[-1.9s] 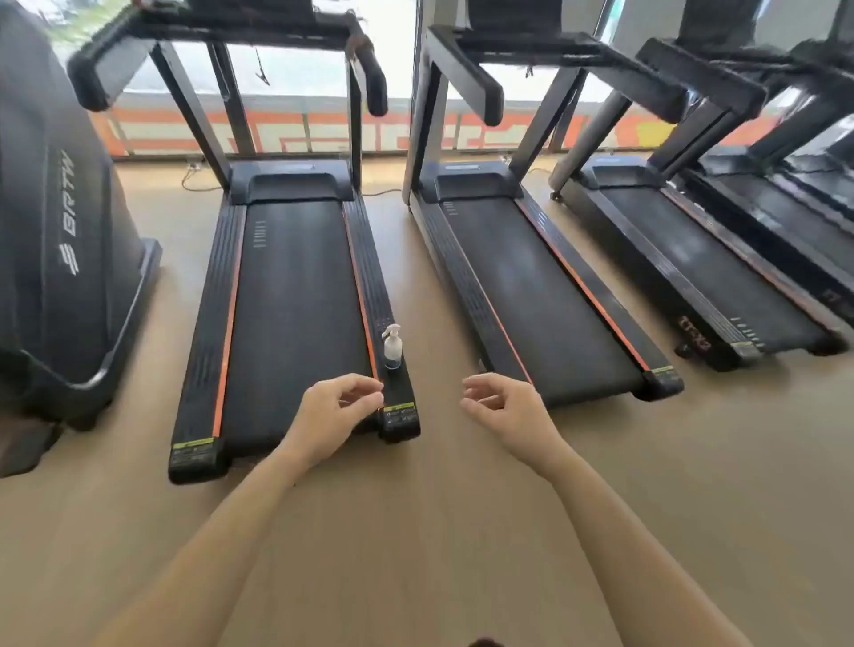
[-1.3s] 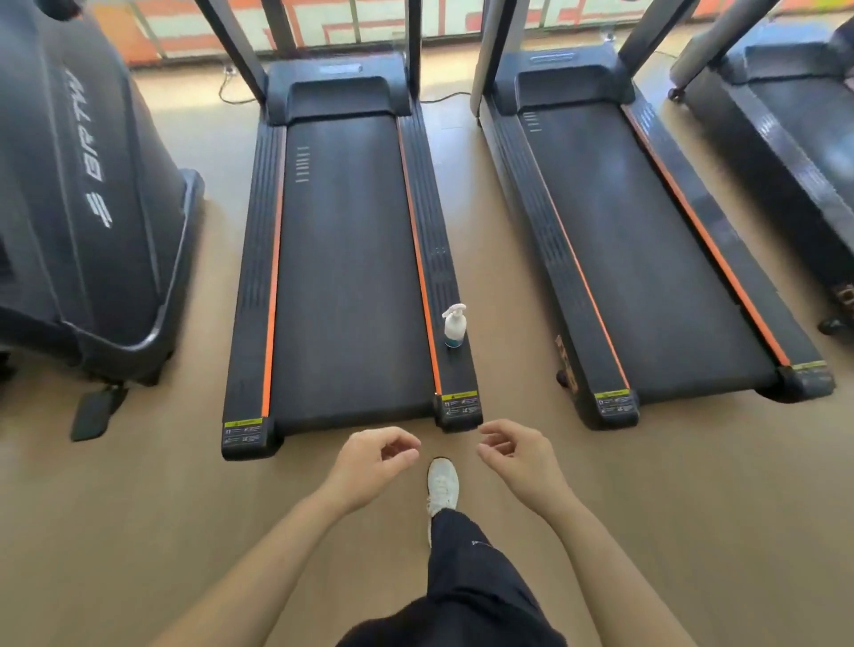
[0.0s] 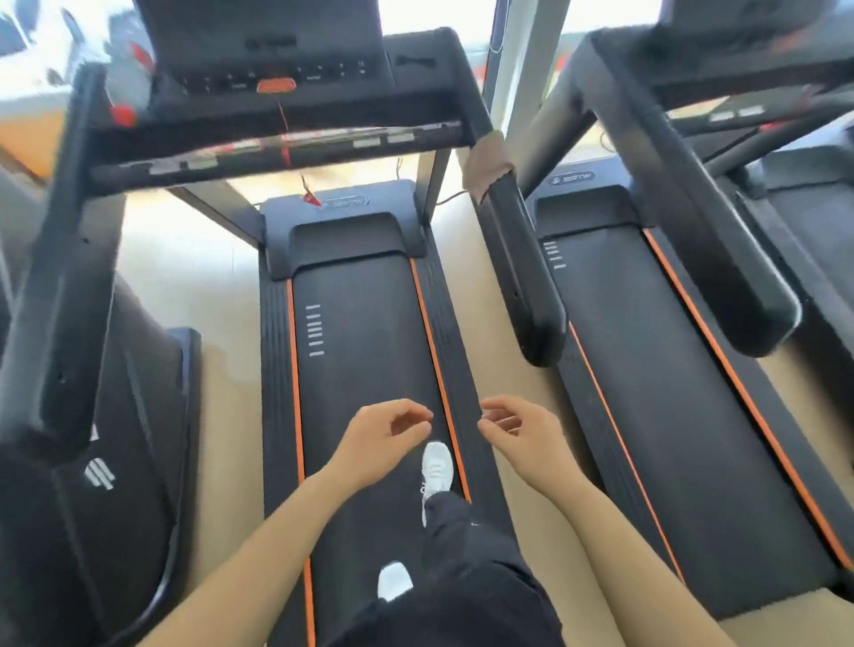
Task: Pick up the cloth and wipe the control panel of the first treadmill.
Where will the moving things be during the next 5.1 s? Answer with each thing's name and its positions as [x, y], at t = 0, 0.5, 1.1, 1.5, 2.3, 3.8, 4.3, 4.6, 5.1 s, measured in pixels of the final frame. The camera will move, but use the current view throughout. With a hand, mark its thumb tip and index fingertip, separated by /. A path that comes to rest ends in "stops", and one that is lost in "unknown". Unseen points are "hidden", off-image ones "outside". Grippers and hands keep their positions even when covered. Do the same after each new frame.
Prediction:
pink cloth: [487, 164] [487, 164] [493, 161] [447, 127] outside outside outside outside outside
left hand: [423, 428]/[432, 422] [469, 209]/[471, 208] [478, 164]/[475, 169] [427, 82]/[428, 81] outside outside outside outside outside
right hand: [483, 424]/[478, 414] [519, 203]/[518, 194] [494, 189]/[499, 173] [476, 132]/[472, 131] outside outside outside outside outside

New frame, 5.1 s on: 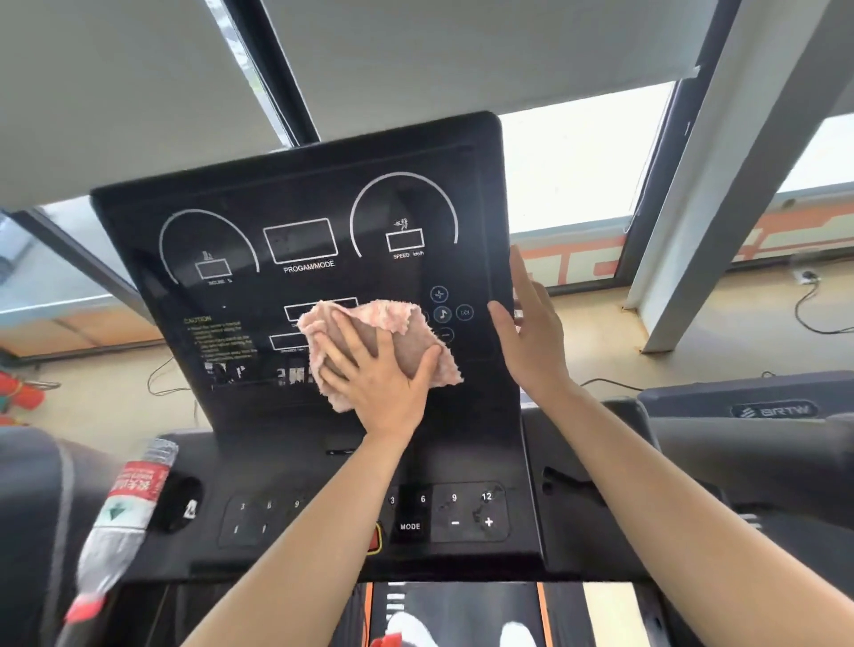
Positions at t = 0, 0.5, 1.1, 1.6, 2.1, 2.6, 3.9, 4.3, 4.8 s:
pink cloth: [379, 347] [353, 307] [277, 196] [272, 273] [287, 351] [170, 225] [282, 384] [346, 426] [465, 456]
left hand: [435, 344]/[385, 331] [421, 312]/[344, 263] [338, 167]/[289, 119] [305, 251]/[263, 222] [309, 320]/[260, 325] [197, 180]/[119, 186] [300, 373]/[254, 366] [339, 398]/[358, 399] [453, 420]/[459, 418]
right hand: [496, 300]/[517, 246] [428, 216]/[423, 168] [362, 155]/[352, 124] [333, 178]/[321, 143] [309, 201]/[286, 151] [293, 191]/[283, 153] [314, 214]/[286, 159] [340, 306]/[322, 268] [477, 432]/[468, 417]

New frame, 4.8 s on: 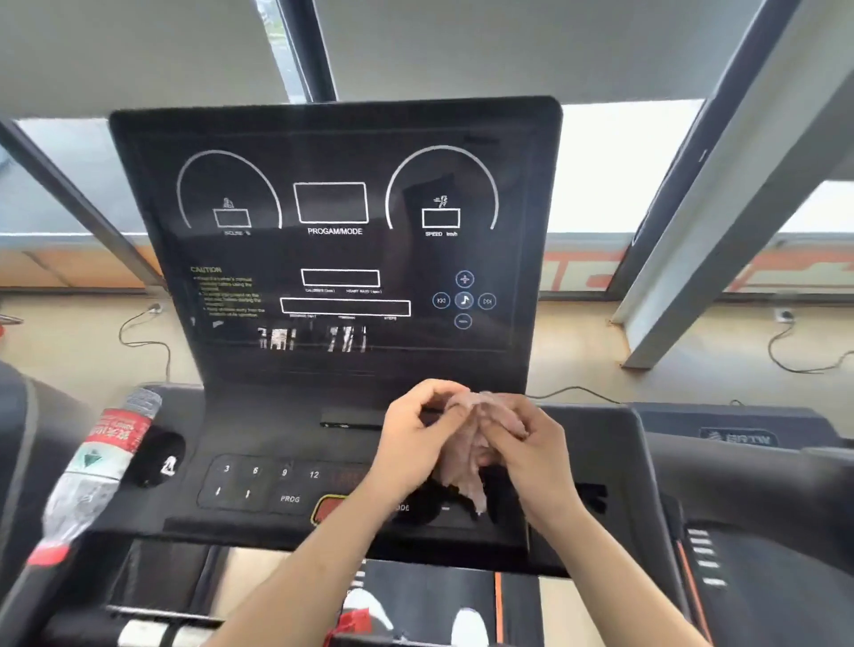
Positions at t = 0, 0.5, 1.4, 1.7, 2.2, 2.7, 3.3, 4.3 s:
pink cloth: [470, 443] [508, 391] [402, 391] [342, 387] [250, 391] [226, 407] [280, 409] [486, 441]
left hand: [461, 406]/[468, 405] [469, 392]/[466, 393] [344, 385]/[345, 378] [285, 379]/[284, 375] [202, 383]/[185, 369] [181, 448]/[185, 434] [213, 483]/[197, 459] [267, 515]/[190, 493]
right hand: [485, 422]/[478, 405] [520, 406]/[524, 382] [442, 402]/[433, 367] [377, 425]/[363, 374] [290, 421]/[274, 366] [263, 448]/[242, 405] [265, 462]/[264, 431] [465, 481]/[462, 447]

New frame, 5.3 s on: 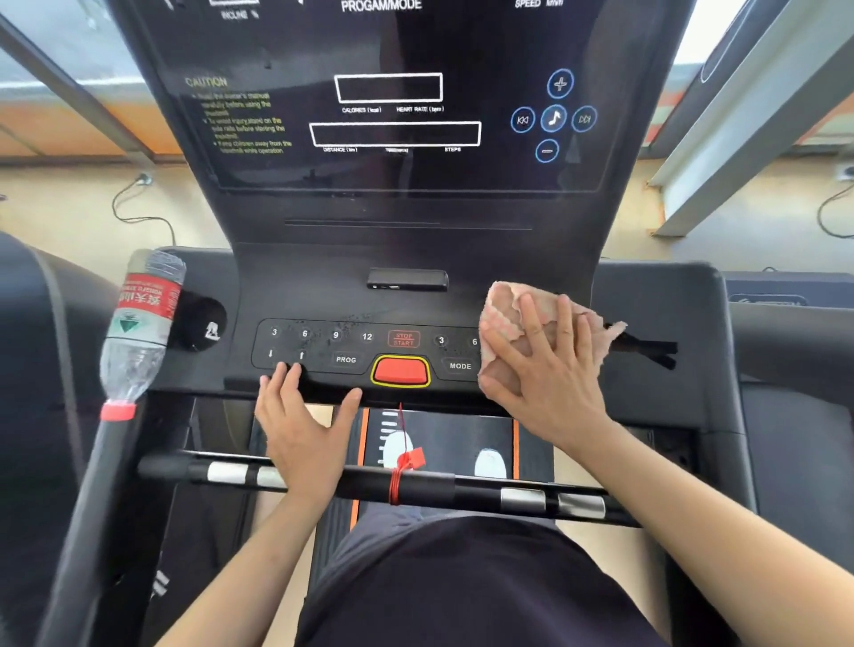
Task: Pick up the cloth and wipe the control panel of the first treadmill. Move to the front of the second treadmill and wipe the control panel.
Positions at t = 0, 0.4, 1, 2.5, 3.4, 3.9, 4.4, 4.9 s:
pink cloth: [540, 334] [462, 340] [348, 328] [285, 356] [574, 402] outside outside outside
left hand: [352, 391]/[296, 371] [350, 390]/[297, 372] [287, 401]/[249, 380] [314, 362]/[303, 319] [609, 431]/[615, 406] outside outside outside
right hand: [487, 378]/[489, 332] [414, 395]/[410, 335] [318, 389]/[303, 329] [522, 416]/[583, 391] [614, 507]/[627, 468] outside outside outside

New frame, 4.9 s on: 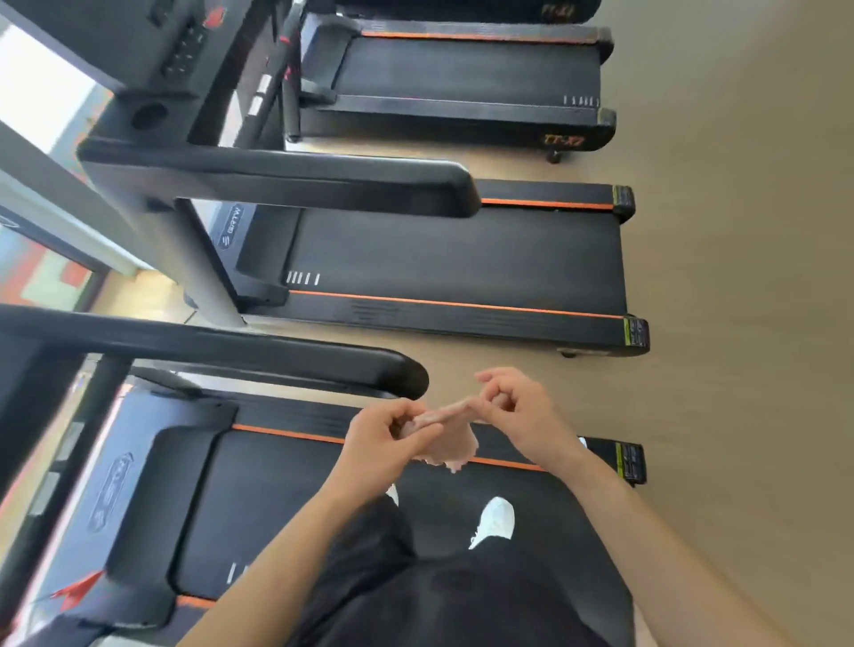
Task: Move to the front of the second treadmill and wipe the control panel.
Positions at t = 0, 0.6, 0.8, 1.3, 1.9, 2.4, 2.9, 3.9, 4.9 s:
pink cloth: [447, 431] [476, 271] [502, 214] [516, 84] outside outside outside [47, 11] outside
left hand: [440, 426]/[436, 426] [450, 264]/[446, 269] [472, 211]/[471, 217] [499, 86]/[500, 88] outside/[359, 6] outside outside [86, 65]/[79, 71] [106, 56]/[80, 61]
right hand: [469, 401]/[484, 414] [519, 287]/[523, 282] [545, 207]/[546, 202] [536, 70]/[534, 70] outside outside outside [68, 26]/[17, 19] outside

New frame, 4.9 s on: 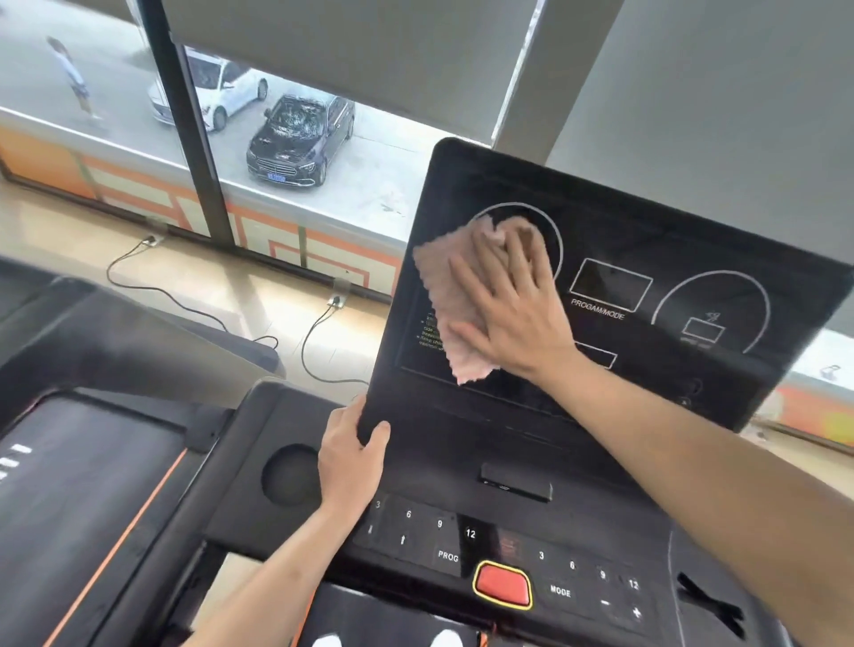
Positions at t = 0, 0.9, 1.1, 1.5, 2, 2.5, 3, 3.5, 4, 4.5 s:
pink cloth: [474, 293] [588, 236] [582, 264] [538, 382] [632, 283] [621, 381] [661, 385] [758, 321] [675, 474] [640, 488]
left hand: [382, 425]/[373, 392] [425, 408]/[385, 341] [438, 422]/[383, 346] [457, 422]/[386, 347] [460, 420]/[388, 349] [465, 426]/[453, 377] [491, 467]/[495, 429] [501, 467]/[495, 430] [494, 465]/[493, 428] [489, 474]/[496, 426]
right hand: [452, 316]/[460, 249] [542, 240]/[592, 181] [540, 269]/[595, 224] [506, 379]/[558, 354] [598, 264]/[667, 243] [595, 367]/[660, 352] [633, 364]/[685, 353] [743, 304]/[808, 286] [665, 464]/[704, 437] [614, 494]/[622, 457]

